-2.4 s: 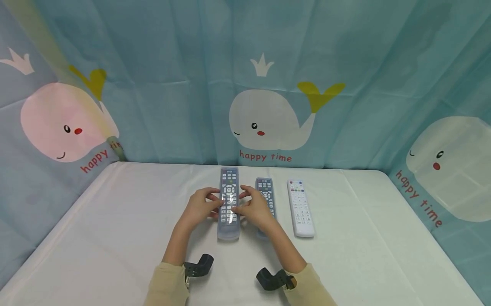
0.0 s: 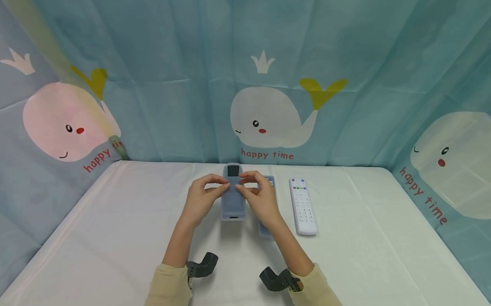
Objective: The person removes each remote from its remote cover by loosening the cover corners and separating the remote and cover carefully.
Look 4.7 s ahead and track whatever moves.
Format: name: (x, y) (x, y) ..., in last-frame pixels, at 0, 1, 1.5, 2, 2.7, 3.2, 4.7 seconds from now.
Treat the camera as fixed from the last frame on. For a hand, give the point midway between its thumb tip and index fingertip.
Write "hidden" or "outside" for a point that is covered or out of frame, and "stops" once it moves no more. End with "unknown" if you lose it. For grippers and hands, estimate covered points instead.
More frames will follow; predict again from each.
black remote control: (233, 193) (232, 195) (233, 200) (231, 202) (230, 203) (229, 204) (229, 209)
translucent silicone remote cover: (233, 195) (233, 197) (233, 202) (231, 204) (230, 205) (229, 207) (229, 211)
left hand: (223, 184) (219, 183) (220, 186) (218, 184) (217, 178) (215, 174) (213, 179)

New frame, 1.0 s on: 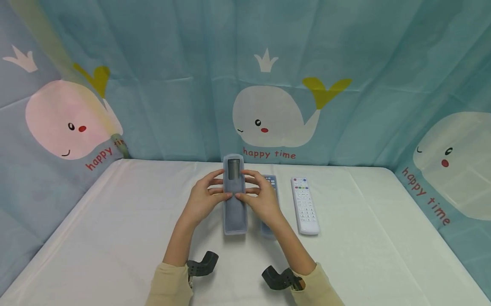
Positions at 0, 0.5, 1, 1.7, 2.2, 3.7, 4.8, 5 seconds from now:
black remote control: (235, 195) (235, 199) (234, 202) (232, 203) (231, 204) (231, 208) stops
translucent silicone remote cover: (235, 196) (235, 201) (234, 203) (232, 204) (231, 206) (231, 210) stops
left hand: (221, 182) (222, 185) (221, 183) (220, 177) (218, 173) (216, 178) stops

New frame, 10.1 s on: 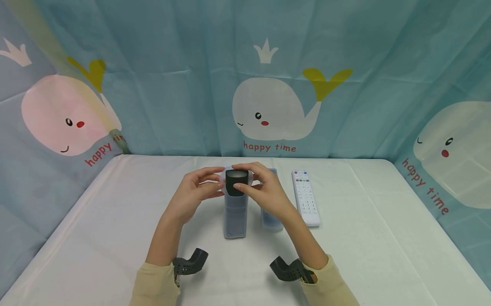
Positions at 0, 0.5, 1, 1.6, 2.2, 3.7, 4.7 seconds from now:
black remote control: (236, 202) (237, 202) (238, 200) (240, 195) (245, 185) (238, 185) (238, 182)
translucent silicone remote cover: (236, 205) (236, 205) (238, 203) (237, 198) (241, 187) (235, 186) (234, 183)
left hand: (218, 177) (219, 176) (222, 178) (226, 189) (225, 194) (214, 187) (208, 184)
right hand: (229, 178) (230, 177) (236, 172) (245, 164) (260, 157) (259, 163) (261, 165)

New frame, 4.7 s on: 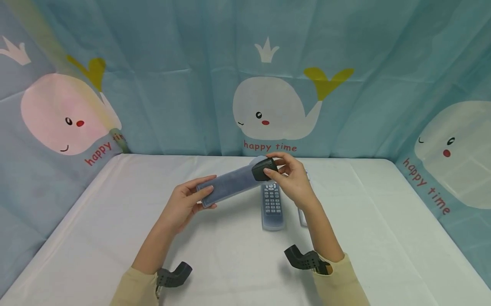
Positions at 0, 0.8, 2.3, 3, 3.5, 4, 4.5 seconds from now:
black remote control: (239, 182) (240, 181) (247, 177) (253, 174) (256, 173) (257, 172) (260, 170)
left hand: (209, 184) (207, 184) (204, 183) (200, 182) stops
right hand: (262, 164) (264, 164) (272, 161) (278, 158) (281, 157) (282, 156) (286, 155)

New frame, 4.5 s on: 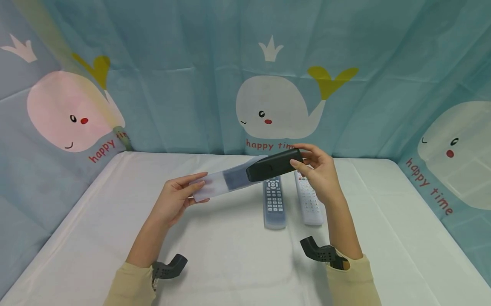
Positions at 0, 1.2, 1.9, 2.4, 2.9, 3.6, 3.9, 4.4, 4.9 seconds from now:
black remote control: (263, 169) (268, 167) (275, 164) (278, 164) (274, 166) (262, 169) (263, 169) (265, 166) (269, 162)
translucent silicone remote cover: (229, 179) (225, 179) (224, 179) (229, 186) (229, 194) (219, 202) (219, 202) (217, 201) (210, 200)
left hand: (201, 179) (194, 179) (194, 179) (205, 189) (215, 197) (216, 191) (216, 192) (213, 191) (206, 189)
right hand: (289, 154) (294, 152) (302, 150) (303, 147) (294, 147) (281, 150) (281, 151) (287, 149) (293, 147)

